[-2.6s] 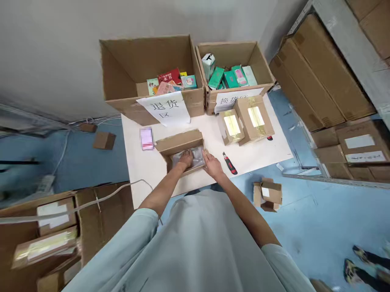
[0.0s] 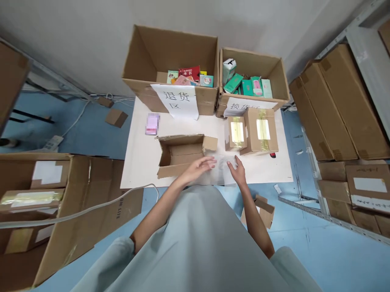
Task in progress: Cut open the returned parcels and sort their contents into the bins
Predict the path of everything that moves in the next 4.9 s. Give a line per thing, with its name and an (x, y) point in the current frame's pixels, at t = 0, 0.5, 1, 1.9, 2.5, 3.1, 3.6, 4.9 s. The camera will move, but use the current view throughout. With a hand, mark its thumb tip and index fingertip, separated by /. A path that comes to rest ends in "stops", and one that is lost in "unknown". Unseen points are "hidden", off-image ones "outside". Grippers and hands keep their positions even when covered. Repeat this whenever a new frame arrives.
open cardboard box: (182, 155) (184, 160) (175, 139) (166, 133) stops
black crossword book: (224, 170) (221, 172) (221, 172) (227, 172) (229, 172) (212, 135) (171, 128) (152, 121)
left hand: (211, 164)/(213, 158) (164, 164)/(165, 157) (152, 144)/(157, 139) (208, 177)/(211, 173) (224, 176)/(218, 176) (191, 131)/(198, 137) (170, 128)/(177, 123) (156, 129)/(169, 124)
right hand: (227, 162)/(233, 155) (202, 160)/(208, 158) (190, 140)/(194, 138) (228, 176)/(234, 172) (234, 173)/(234, 175) (234, 140)/(227, 143) (200, 131)/(205, 126) (184, 126)/(186, 125)

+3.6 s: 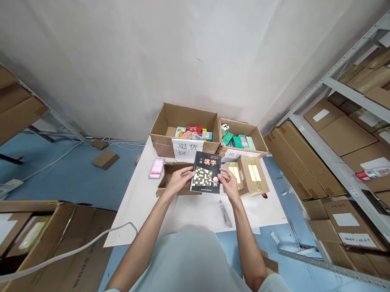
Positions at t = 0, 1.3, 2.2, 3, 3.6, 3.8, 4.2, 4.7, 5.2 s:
black crossword book: (206, 172) (202, 169) (208, 177) (205, 182) (205, 176) (205, 180) (208, 175) (207, 183) (199, 169)
left hand: (197, 172)/(196, 168) (191, 173)/(194, 169) (200, 177)/(193, 166) (199, 176)/(195, 164) (199, 178)/(191, 179) (196, 178)/(199, 175) (204, 171)/(197, 179) (196, 174)/(199, 177) (192, 170)/(191, 163)
right hand: (218, 174)/(219, 170) (210, 171)/(207, 170) (220, 179)/(215, 177) (222, 180)/(216, 178) (219, 181)/(219, 169) (225, 180)/(219, 175) (226, 176)/(227, 186) (227, 178)/(218, 180) (208, 173)/(208, 164)

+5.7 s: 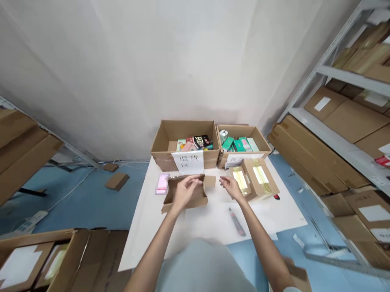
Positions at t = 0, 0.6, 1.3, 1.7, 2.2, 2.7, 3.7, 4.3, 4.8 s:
white foam wrapping sheet: (233, 222) (245, 213) (245, 194) (227, 190) (181, 191) (149, 186) (178, 193) (180, 189) (183, 191)
left hand: (200, 179)/(200, 176) (220, 228)/(222, 222) (233, 199)/(231, 195) (200, 187)/(198, 183) (181, 196)/(184, 192) (158, 181)/(165, 176) (183, 193)/(187, 192) (175, 196)/(179, 189) (172, 199)/(170, 196)
right hand: (220, 179)/(219, 178) (239, 222)/(239, 224) (245, 202)/(242, 203) unknown

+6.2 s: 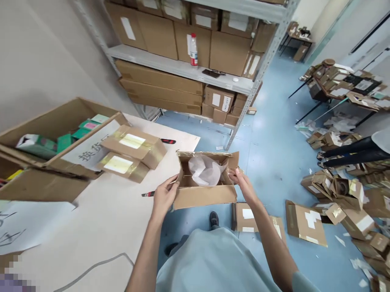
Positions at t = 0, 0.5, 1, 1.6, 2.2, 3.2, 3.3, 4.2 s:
open cardboard box: (205, 180) (261, 190) (261, 190) (261, 190) hidden hidden hidden hidden
small narrow taped parcel: (122, 166) (122, 166) (122, 166) (122, 166) (123, 168) (111, 212) (108, 224) (111, 246)
left hand: (177, 181)/(179, 175) (228, 169)/(225, 167) (207, 181)/(207, 179) (123, 203)/(132, 198) (89, 211)/(98, 208) (111, 236)/(91, 237) (107, 249)/(87, 251) (98, 279)/(96, 272)
right hand: (236, 169)/(227, 169) (272, 168)/(262, 171) (229, 170)/(223, 174) (140, 187)/(147, 189) (130, 169)/(137, 173) (122, 193)/(123, 192) (118, 203)/(120, 202) (127, 228)/(128, 224)

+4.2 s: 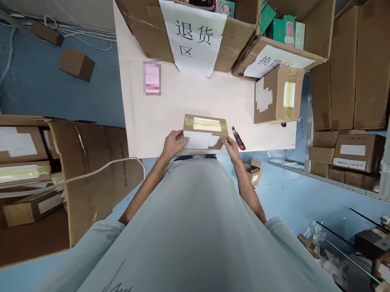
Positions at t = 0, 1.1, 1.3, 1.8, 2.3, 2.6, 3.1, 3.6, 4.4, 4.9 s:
small narrow taped parcel: (204, 132) (206, 126) (209, 127) (209, 124) (221, 123) (227, 123) (208, 123) (188, 123) (212, 131) (209, 125)
left hand: (187, 138)/(186, 130) (189, 140)/(188, 136) (190, 129)/(187, 126) (191, 124)/(187, 124) (218, 132)/(215, 126) (230, 138)/(231, 128) (190, 131)/(190, 126) (166, 131)/(168, 131) (197, 146)/(195, 145) (198, 131)/(191, 123)
right hand: (222, 140)/(220, 134) (222, 138)/(220, 135) (228, 127)/(226, 128) (228, 120)/(227, 122) (241, 124)/(235, 127) (245, 126)/(239, 129) (226, 124)/(224, 127) (187, 131)/(188, 132) (228, 140)/(229, 147) (230, 130)/(227, 130)

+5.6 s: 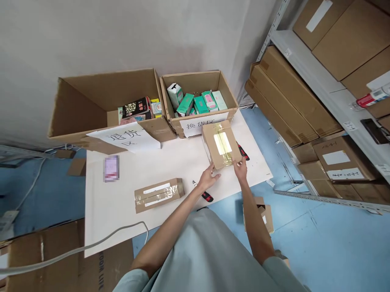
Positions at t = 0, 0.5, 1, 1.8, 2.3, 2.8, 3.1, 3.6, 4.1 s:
small narrow taped parcel: (158, 195) (158, 195) (163, 192) (154, 202) stops
larger parcel with yellow tape: (221, 145) (206, 144) stops
red and black utility knife: (205, 194) (205, 194) (199, 188) (173, 197) (131, 216) (131, 217) (131, 216) (161, 200) (179, 192)
left hand: (220, 176)/(219, 161) (191, 178)/(189, 169) (140, 204)/(138, 199) (128, 218)/(129, 209) (132, 217)/(134, 209) (132, 218)/(134, 210) (132, 218)/(134, 210) (130, 218)/(133, 210) (130, 215)/(131, 208)
right hand: (233, 159)/(237, 156) (220, 164)/(226, 159) (201, 193)/(201, 188) (170, 198)/(175, 195) (131, 218)/(136, 209) (130, 219)/(137, 211) (131, 216)/(137, 210) (158, 203)/(163, 200) (178, 195)/(178, 192)

